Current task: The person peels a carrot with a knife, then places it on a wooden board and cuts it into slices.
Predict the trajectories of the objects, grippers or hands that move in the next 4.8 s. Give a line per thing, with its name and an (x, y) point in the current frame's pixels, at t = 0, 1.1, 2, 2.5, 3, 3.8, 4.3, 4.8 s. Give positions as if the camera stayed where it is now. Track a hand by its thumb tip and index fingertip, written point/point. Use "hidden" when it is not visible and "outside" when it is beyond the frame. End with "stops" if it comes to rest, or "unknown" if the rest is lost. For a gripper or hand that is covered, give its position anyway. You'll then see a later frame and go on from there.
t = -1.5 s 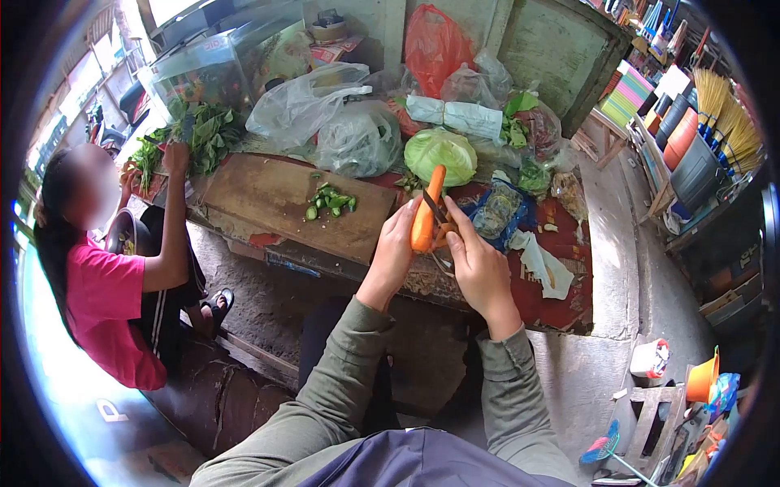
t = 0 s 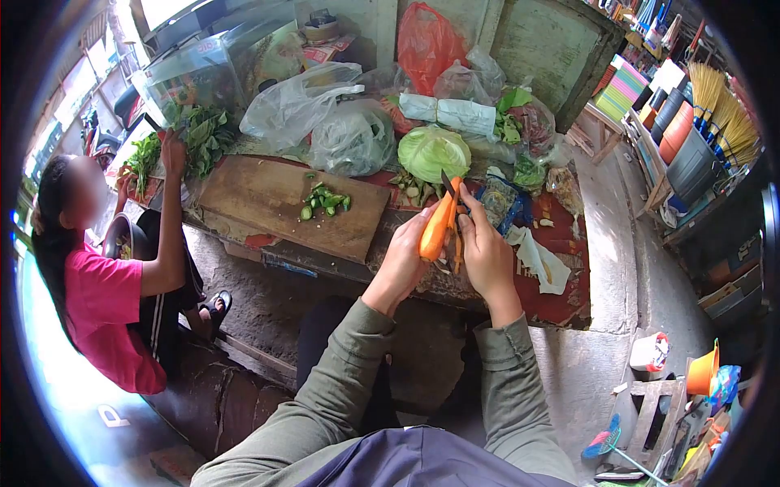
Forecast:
orange carrot: (440, 220) (454, 228) (423, 206) (408, 196) (403, 198) (392, 197) (399, 196) (412, 206)
small kitchen knife: (453, 195) (480, 212) (478, 202) (404, 236) (456, 231) (396, 238) (399, 231) (404, 225)
left hand: (424, 208)/(446, 206) (439, 216)/(459, 209) (404, 200)/(423, 189) (385, 188)/(409, 178) (380, 190)/(407, 189) (373, 196)/(395, 194) (379, 196)/(400, 183) (392, 203)/(411, 190)
right hand: (463, 219)/(464, 187) (487, 203)/(479, 195) (487, 221)/(502, 191) (428, 256)/(419, 218) (438, 239)/(453, 229) (413, 260)/(403, 226) (415, 253)/(408, 224) (422, 246)/(418, 221)

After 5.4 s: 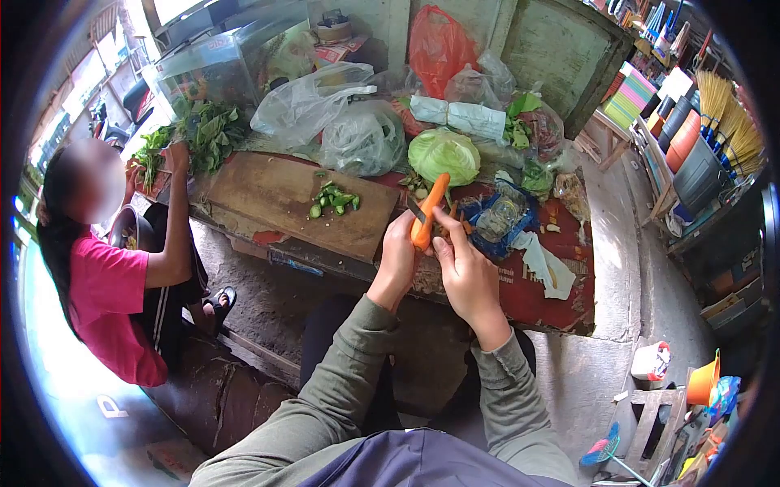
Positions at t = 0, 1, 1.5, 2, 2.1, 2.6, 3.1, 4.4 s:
orange carrot: (429, 211) (437, 217) (445, 219) (452, 226) (453, 227) (455, 226) (429, 210) (411, 199)
small kitchen knife: (423, 219) (447, 203) (463, 194) (479, 193) (482, 195) (492, 208) (487, 212) (406, 231)
left hand: (409, 208)/(434, 203) (419, 208)/(441, 214) (427, 209)/(450, 215) (436, 213)/(461, 216) (437, 215)/(464, 216) (434, 214)/(459, 219) (412, 197)/(435, 202) (392, 196)/(410, 204)
right hand: (439, 240)/(438, 214) (460, 225)/(461, 197) (473, 217)/(475, 195) (485, 212)/(487, 201) (486, 211)/(488, 203) (496, 209)/(489, 200) (498, 229)/(492, 195) (428, 257)/(417, 227)

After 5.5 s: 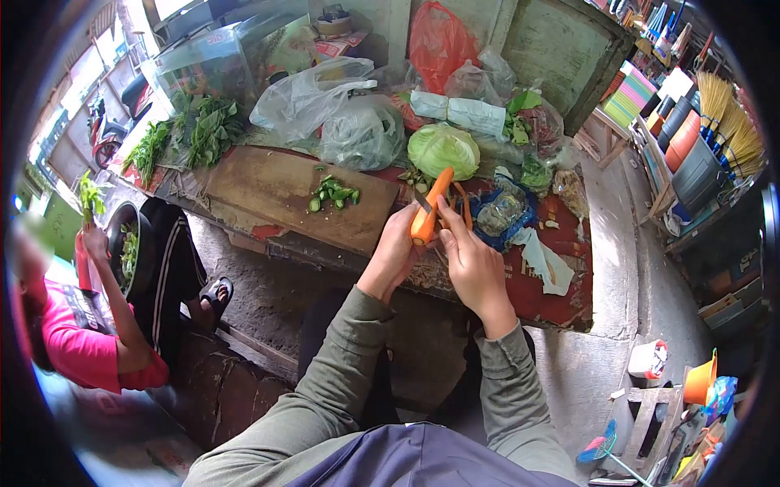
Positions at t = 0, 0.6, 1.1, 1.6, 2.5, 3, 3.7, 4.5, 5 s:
orange carrot: (431, 206) (434, 203) (437, 210) (447, 217) (459, 224) (433, 203) (410, 188) (424, 195) (420, 192)
small kitchen knife: (428, 208) (432, 209) (447, 204) (464, 188) (512, 202) (483, 198) (411, 228) (422, 218) (424, 228)
left hand: (415, 198)/(437, 202) (413, 194)/(437, 192) (421, 198)/(439, 198) (433, 205)/(450, 202) (442, 209)/(464, 209) (415, 192)/(443, 193) (395, 186)/(412, 180) (406, 192)/(424, 185) (402, 187)/(418, 180)
right hand: (447, 233)/(441, 200) (453, 233)/(451, 194) (460, 221)/(458, 186) (475, 208)/(473, 184) (512, 197)/(507, 193) (492, 226)/(482, 191) (432, 252)/(424, 220) (442, 242)/(435, 210) (445, 248)/(441, 213)

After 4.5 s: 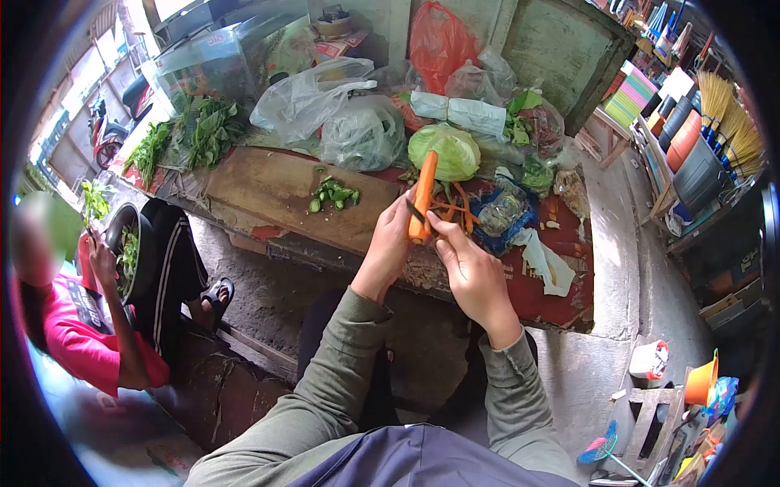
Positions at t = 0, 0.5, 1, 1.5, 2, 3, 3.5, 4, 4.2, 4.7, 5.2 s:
orange carrot: (424, 196) (420, 193) (422, 194) (423, 195) (430, 199) (440, 207) (434, 199) (442, 208) (445, 210) (456, 215) (455, 212)
small kitchen knife: (422, 219) (424, 229) (427, 231) (426, 234) (424, 217) (448, 205) (436, 209) (450, 199) (451, 193) (472, 185) (466, 188)
left hand: (406, 193)/(424, 186) (402, 188)/(418, 180) (404, 189)/(420, 180) (404, 189)/(421, 182) (412, 194)/(433, 193) (425, 197)/(444, 196) (419, 194)/(438, 192) (428, 200)/(447, 201) (430, 202)/(450, 202) (440, 208)/(457, 205) (439, 207)/(455, 199)
right hand: (442, 243)/(435, 211) (445, 250)/(441, 214) (446, 250)/(440, 214) (445, 252)/(437, 215) (444, 241)/(439, 202) (462, 222)/(459, 188) (455, 230)/(454, 192) (464, 221)/(457, 188) (466, 216)/(461, 185) (481, 209)/(484, 176) (478, 213)/(480, 180)

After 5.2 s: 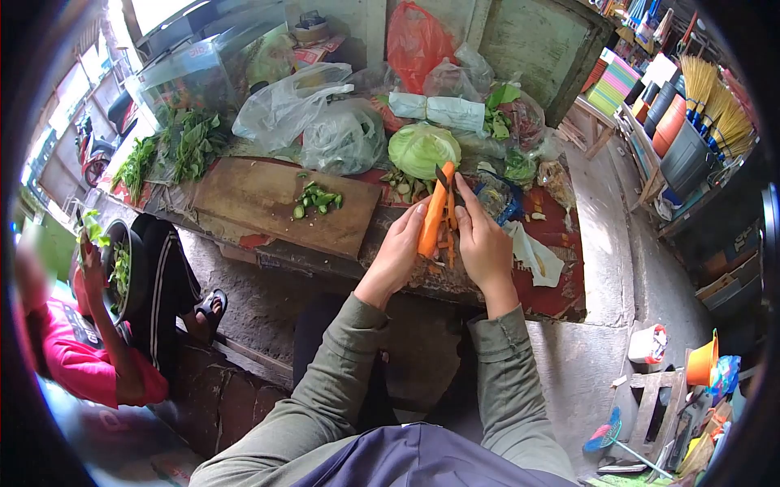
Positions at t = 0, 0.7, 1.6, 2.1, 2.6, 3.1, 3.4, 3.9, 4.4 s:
orange carrot: (436, 209) (426, 201) (388, 187) (388, 186) (406, 195) (412, 200) (415, 202) (420, 208) (431, 212)
small kitchen knife: (446, 185) (473, 199) (395, 231) (394, 227) (402, 216) (406, 215) (409, 211) (425, 205) (446, 191)
left hand: (420, 205)/(436, 197) (404, 193)/(432, 199) (375, 183)/(394, 182) (378, 187)/(390, 178) (389, 190)/(410, 185) (397, 195)/(415, 193) (400, 200)/(420, 202) (408, 198)/(429, 205) (418, 202)/(437, 211)
right hand: (459, 209)/(460, 176) (480, 217)/(469, 184) (414, 253)/(406, 218) (410, 248)/(402, 218) (419, 240)/(416, 211) (424, 236)/(418, 207) (427, 232)/(422, 205) (438, 224)/(433, 196) (461, 213)/(463, 179)

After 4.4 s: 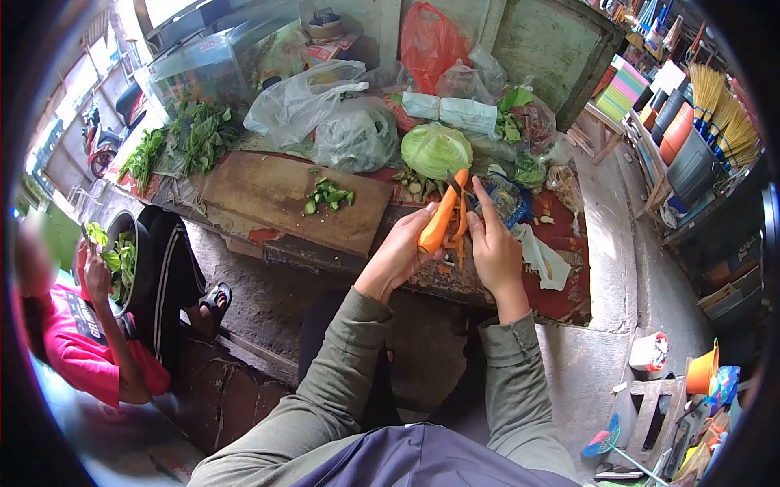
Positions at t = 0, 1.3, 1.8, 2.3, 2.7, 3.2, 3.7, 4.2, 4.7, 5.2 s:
orange carrot: (444, 212) (450, 213) (447, 208) (456, 216) (454, 216) (465, 212) (448, 204) (443, 215) (448, 221) (451, 209)
small kitchen knife: (459, 191) (473, 183) (457, 196) (479, 193) (480, 196) (502, 199) (497, 207) (475, 217) (475, 215) (479, 211)
left hand: (431, 201)/(449, 211) (441, 208)/(455, 204) (437, 204)/(450, 197) (448, 210)/(462, 203) (450, 214)/(456, 201) (454, 221)/(459, 211) (447, 216)/(450, 203) (448, 219)/(445, 204) (449, 226)/(449, 216) (443, 223)/(448, 199)
right hand: (473, 214)/(476, 180) (477, 211)/(479, 176) (468, 216)/(474, 180) (482, 207)/(480, 183) (484, 207)/(481, 184) (502, 202)/(497, 185) (496, 211)/(500, 176) (477, 225)/(472, 191) (478, 225)/(470, 211) (481, 213)/(473, 202)

